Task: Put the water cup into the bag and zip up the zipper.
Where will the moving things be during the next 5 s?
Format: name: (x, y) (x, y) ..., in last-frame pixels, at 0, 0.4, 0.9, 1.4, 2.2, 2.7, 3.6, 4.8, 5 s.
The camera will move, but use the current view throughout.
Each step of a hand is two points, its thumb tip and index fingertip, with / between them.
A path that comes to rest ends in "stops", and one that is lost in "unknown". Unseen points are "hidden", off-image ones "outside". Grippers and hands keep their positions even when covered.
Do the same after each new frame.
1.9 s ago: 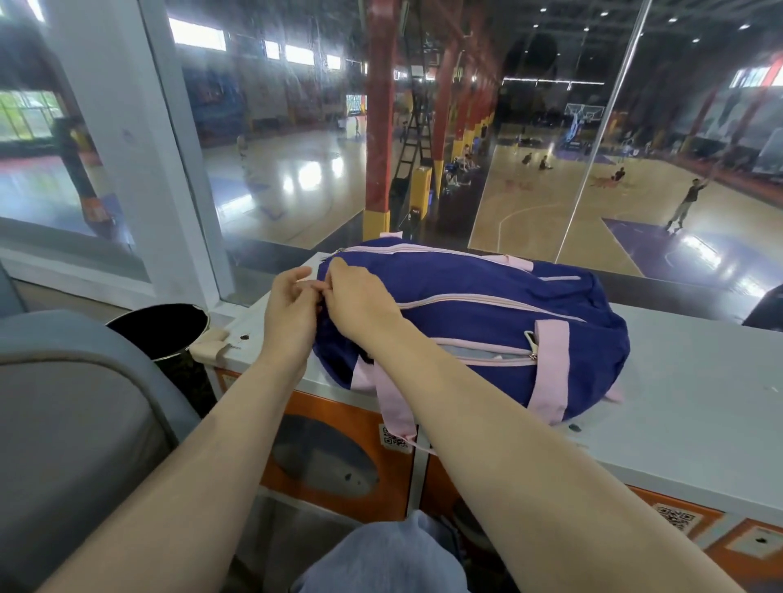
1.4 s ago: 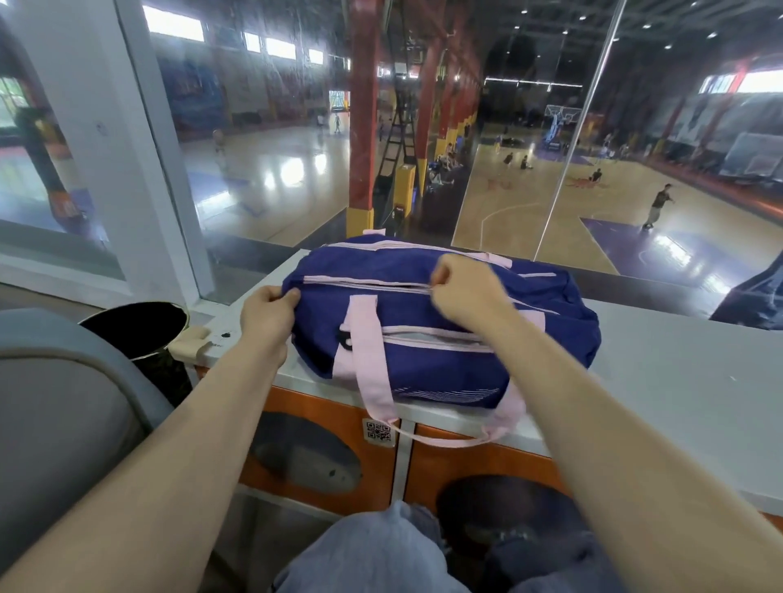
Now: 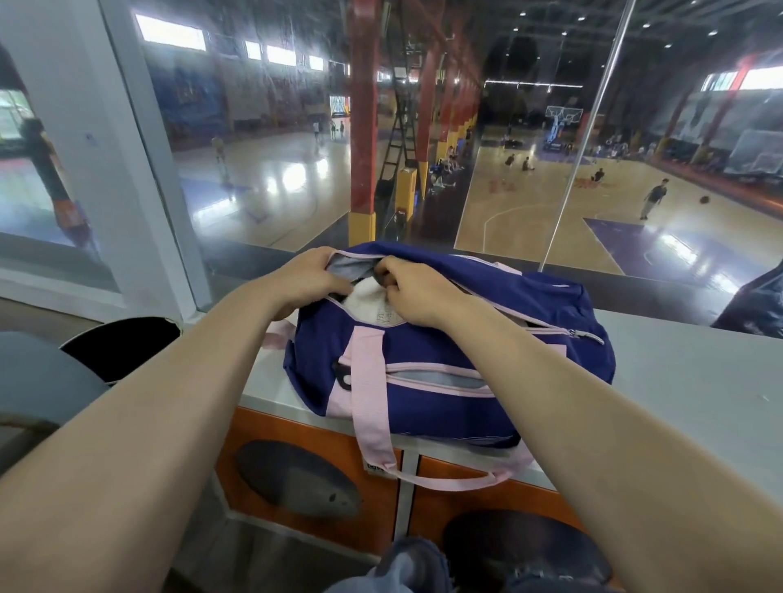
navy duffel bag with pink straps: (448, 346) (439, 349) (437, 343) (436, 344) (430, 347) stops
left hand: (353, 291)/(357, 278) (349, 261)/(362, 250) (513, 306)/(505, 309) (536, 307)/(526, 301) (517, 303)/(517, 304) (480, 289)/(481, 300) (490, 298)/(484, 299) (462, 271)/(459, 277) (433, 273)/(434, 280)
right hand: (395, 288)/(378, 280) (464, 249)/(443, 233) (571, 288)/(570, 305) (575, 286)/(588, 294) (541, 302)/(546, 308) (526, 295)/(540, 300) (561, 294)/(557, 297) (548, 288)/(552, 294) (533, 288)/(536, 290)

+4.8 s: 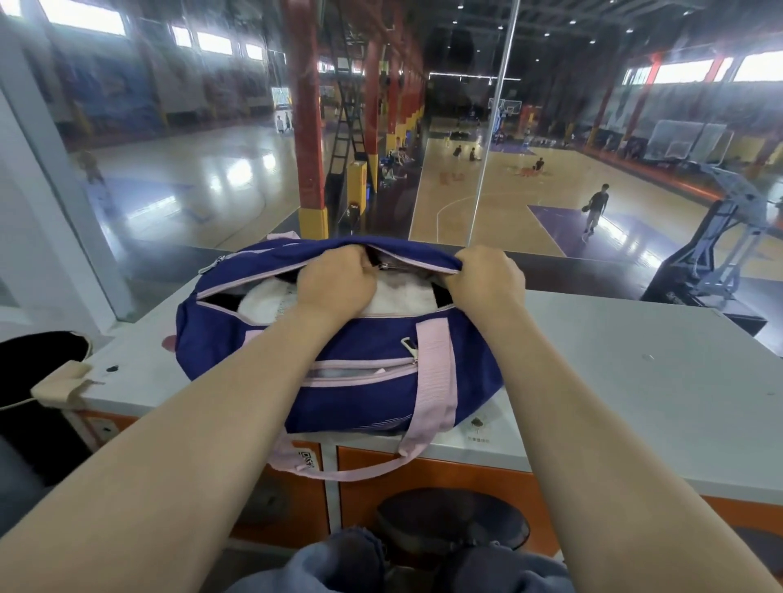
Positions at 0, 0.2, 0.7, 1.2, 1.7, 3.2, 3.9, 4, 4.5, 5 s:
navy duffel bag with pink straps: (340, 335) (336, 334) (354, 334) (353, 339) (351, 340) (347, 341) (350, 344) stops
left hand: (364, 257)/(365, 263) (334, 260)/(338, 267) (249, 269)/(249, 270) (247, 273)/(243, 285) (406, 285)/(394, 293) (483, 326)/(473, 334) (176, 314)/(184, 313) (180, 310)/(186, 306) (423, 352)/(422, 338) (415, 370)/(406, 359)
right hand: (449, 269)/(454, 274) (434, 269)/(439, 271) (472, 272)/(474, 266) (472, 280)/(475, 270) (460, 295)/(462, 284) (489, 325)/(486, 324) (499, 313)/(489, 306) (498, 315)/(486, 295) (423, 344)/(438, 344) (418, 388)/(433, 345)

